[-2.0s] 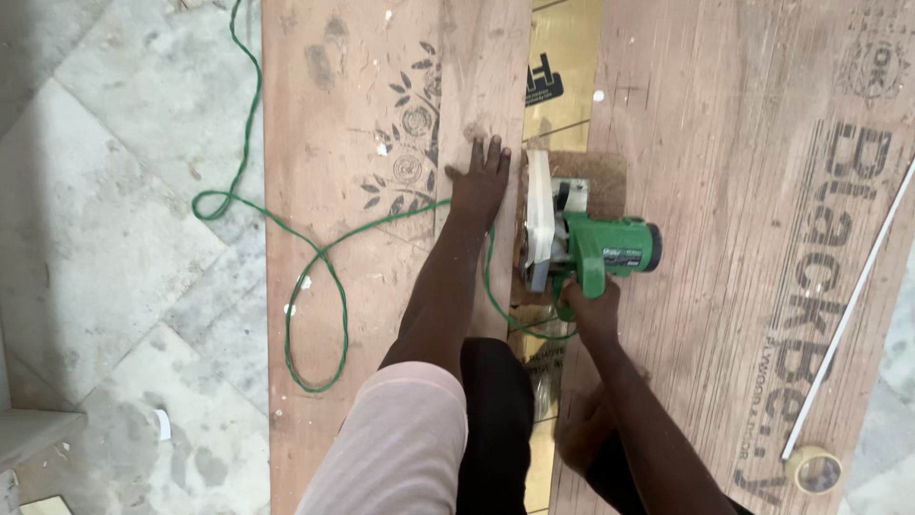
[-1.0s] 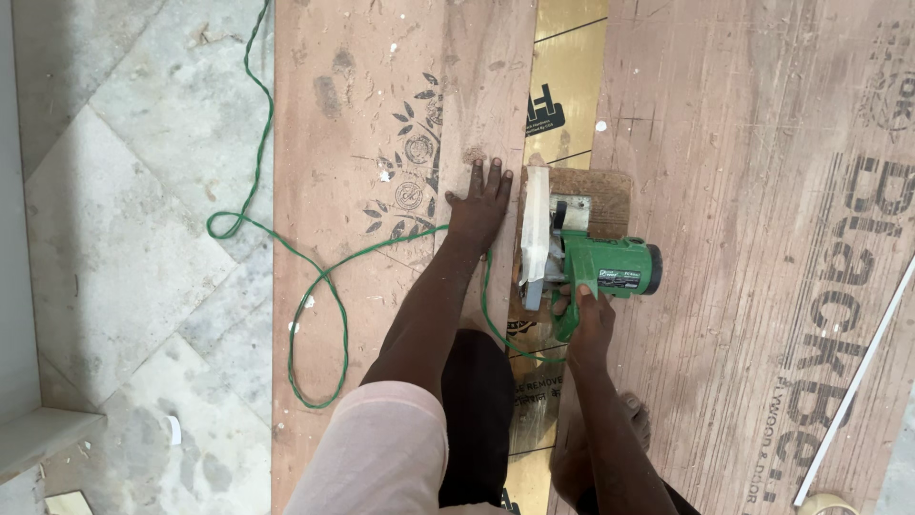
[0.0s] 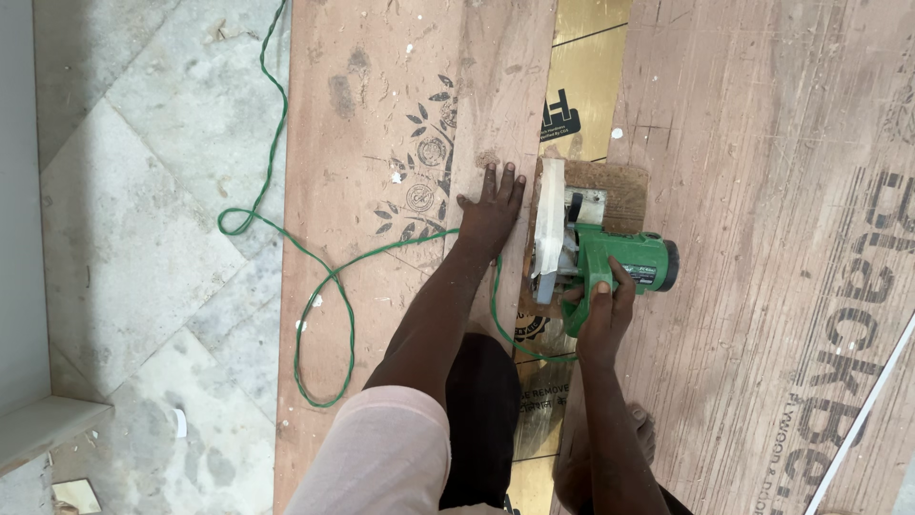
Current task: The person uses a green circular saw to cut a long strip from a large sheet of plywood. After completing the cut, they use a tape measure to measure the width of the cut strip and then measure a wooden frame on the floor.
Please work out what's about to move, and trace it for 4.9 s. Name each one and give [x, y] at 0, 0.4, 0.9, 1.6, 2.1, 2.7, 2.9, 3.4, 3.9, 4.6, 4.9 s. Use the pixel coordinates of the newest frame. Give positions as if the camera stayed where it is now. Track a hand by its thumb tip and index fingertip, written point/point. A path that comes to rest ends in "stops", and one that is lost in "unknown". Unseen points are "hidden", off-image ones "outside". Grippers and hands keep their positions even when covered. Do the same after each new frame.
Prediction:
green circular saw: [599, 248] [599, 243] [600, 235] [599, 226] [599, 217] [600, 207] [600, 204] [602, 195] [603, 187] [603, 178] [604, 174]
left hand: [502, 212]/[521, 175] [500, 234]/[523, 174] [501, 219]/[521, 175] [504, 215]/[520, 177] [504, 213]/[521, 175] [503, 213]/[520, 175] [502, 214]/[520, 176] [494, 239]/[520, 177] [488, 257]/[520, 176] [499, 223]/[521, 173] [492, 243]/[520, 173]
right hand: [604, 285]/[608, 258] [603, 278]/[607, 255] [605, 268]/[610, 246] [601, 253]/[601, 232] [604, 244]/[602, 223] [605, 233]/[603, 213] [605, 229]/[604, 209] [606, 219]/[606, 201] [607, 210]/[605, 192] [609, 200]/[607, 180] [609, 193]/[608, 174]

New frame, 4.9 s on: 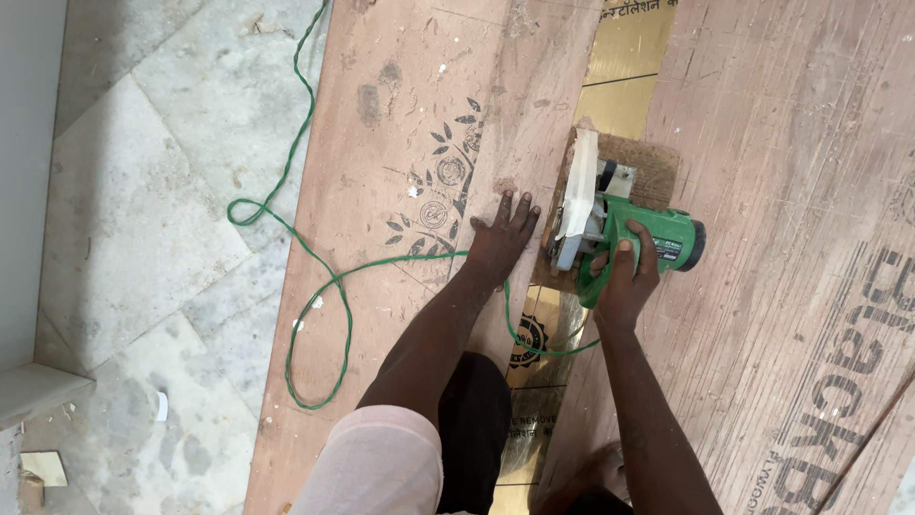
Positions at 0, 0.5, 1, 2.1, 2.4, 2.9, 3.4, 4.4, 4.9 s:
green circular saw: [622, 222] [625, 213] [629, 202] [635, 179] [636, 171] [642, 156] [649, 141] [659, 109] [664, 94]
green power cord: [337, 276] [337, 276] [337, 276] [385, 218] [389, 73] [461, 19] [441, 10] stops
left hand: [500, 268]/[537, 205] [500, 271]/[539, 204] [497, 282]/[537, 206] [390, 219]/[390, 206] [413, 111]/[416, 104] [509, 64]/[527, 26] [557, 89]/outside [568, 32]/outside [567, 31]/outside
right hand: [625, 242]/[625, 222] [627, 232]/[628, 214] [631, 222]/[632, 203] [637, 198]/[639, 180] [640, 192]/[643, 175] [643, 179]/[645, 161] [646, 169]/[650, 150] [652, 146]/[656, 125] [656, 131]/[662, 113]

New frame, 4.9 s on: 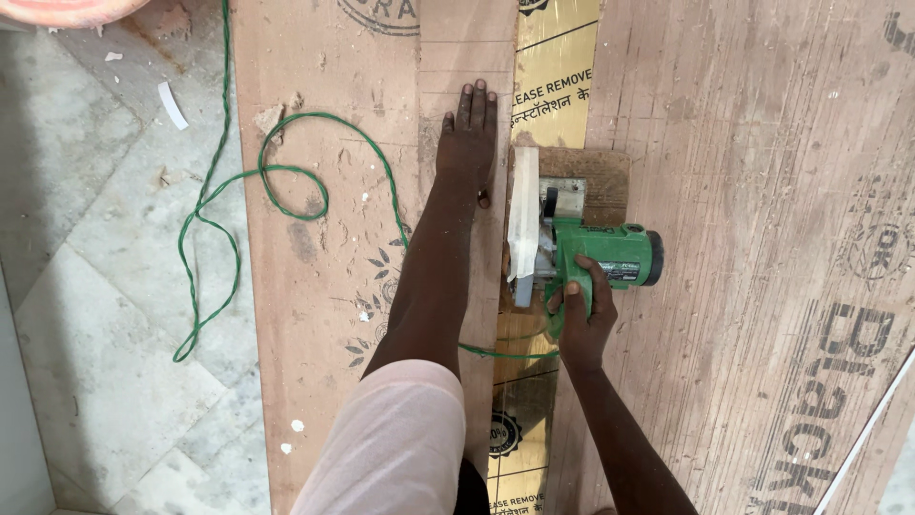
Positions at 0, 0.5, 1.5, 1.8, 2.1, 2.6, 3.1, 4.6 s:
green circular saw: [575, 240] [575, 226] [575, 203] [576, 197] [576, 188] [577, 177] [577, 165] [587, 123]
left hand: [481, 138]/[490, 91] [480, 140]/[488, 92] [482, 170]/[488, 90] [482, 190]/[489, 90] [486, 151]/[490, 90] [485, 142]/[491, 93] [481, 142]/[491, 92] [481, 180]/[491, 94]
right hand: [571, 282]/[575, 259] [572, 267]/[576, 243] [575, 242]/[578, 218] [577, 235]/[579, 211] [577, 227]/[580, 203] [579, 213]/[581, 189] [582, 201]/[583, 178] [584, 170]/[586, 145]

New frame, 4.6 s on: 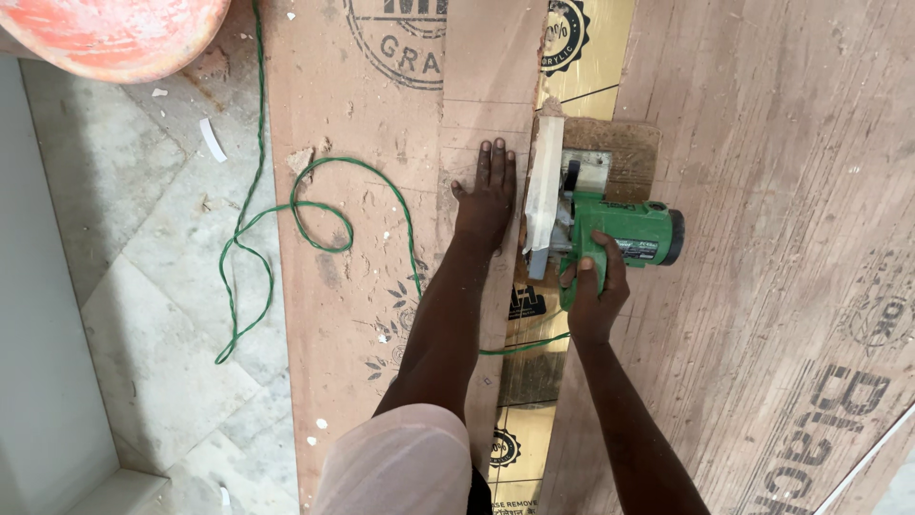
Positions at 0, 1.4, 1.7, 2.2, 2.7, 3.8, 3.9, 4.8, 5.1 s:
green circular saw: [593, 215] [591, 199] [589, 204] [594, 199] [595, 188] [599, 165] [600, 162] [604, 146] [604, 140]
left hand: [495, 235]/[508, 157] [493, 243]/[506, 157] [491, 248]/[506, 154] [493, 251]/[507, 154] [493, 249]/[506, 154] [490, 250]/[506, 155] [490, 249]/[507, 154] [495, 246]/[506, 155] [533, 279]/[526, 253]
right hand: [587, 259]/[591, 234] [587, 243]/[590, 219] [588, 241]/[592, 217] [592, 232]/[596, 208] [593, 221]/[597, 195] [599, 196]/[602, 170] [599, 194]/[601, 169] [604, 170]/[604, 148] [605, 164]/[605, 142]

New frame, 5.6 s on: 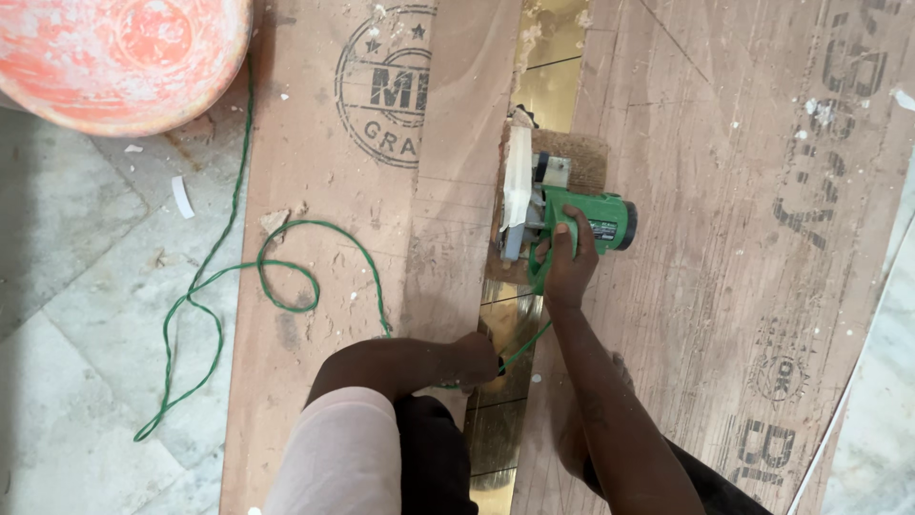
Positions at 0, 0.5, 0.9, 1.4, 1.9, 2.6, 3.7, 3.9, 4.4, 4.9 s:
green circular saw: [560, 206] [563, 200] [564, 193] [564, 179] [568, 166] [572, 152] [573, 132] [575, 127] [577, 116] [579, 107]
green power cord: [375, 272] [392, 250] [374, 146] [348, 137] stops
left hand: [462, 393]/[466, 373] [473, 332]/[470, 325] [444, 182]/[448, 172] [475, 134]/[493, 102] [477, 137]/[492, 104] [468, 163]/[490, 108] [479, 141]/[492, 104] stops
right hand: [562, 225]/[562, 208] [563, 217]/[564, 199] [564, 212]/[563, 195] [566, 202]/[566, 183] [568, 192]/[568, 175] [568, 180]/[571, 161] [571, 160]/[572, 142] [573, 154]/[575, 136] [575, 142]/[576, 124] [577, 131]/[578, 113]

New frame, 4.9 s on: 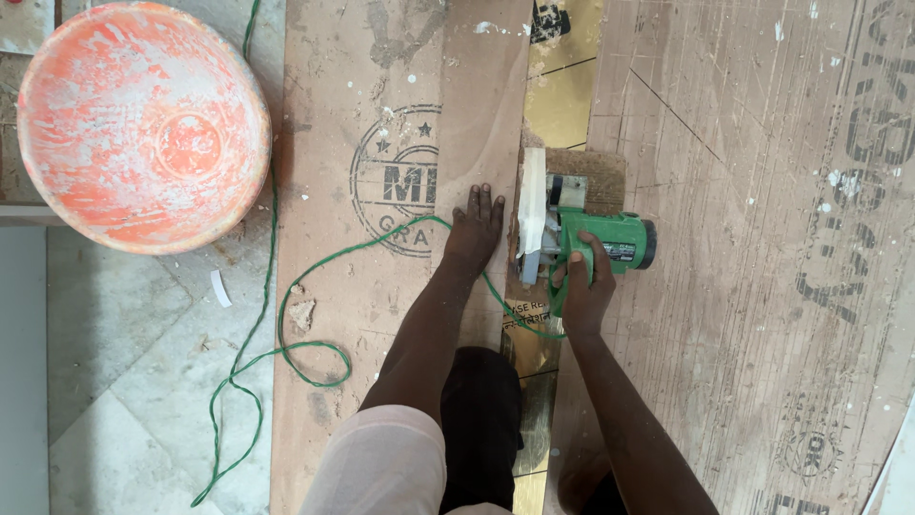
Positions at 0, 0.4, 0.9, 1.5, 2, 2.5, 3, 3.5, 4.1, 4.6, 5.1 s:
green circular saw: [578, 229] [577, 223] [577, 215] [577, 203] [577, 194] [577, 186] [579, 175] [579, 166] [581, 154] [583, 143] [584, 136]
left hand: [488, 225]/[499, 195] [487, 226]/[499, 195] [487, 227]/[499, 195] [489, 226]/[499, 195] [489, 226]/[499, 195] [487, 228]/[498, 194] [488, 227]/[498, 194] [471, 266]/[495, 197] [492, 161]/[503, 92] [499, 109]/[512, 72] [499, 111]/[512, 75]
right hand: [576, 254]/[577, 233] [577, 247]/[577, 227] [578, 239]/[578, 219] [579, 226]/[580, 207] [580, 216]/[580, 198] [580, 207]/[580, 189] [581, 197]/[582, 179] [583, 187]/[583, 169] [583, 175]/[585, 158] [585, 168]/[585, 151] [586, 159]/[586, 142]

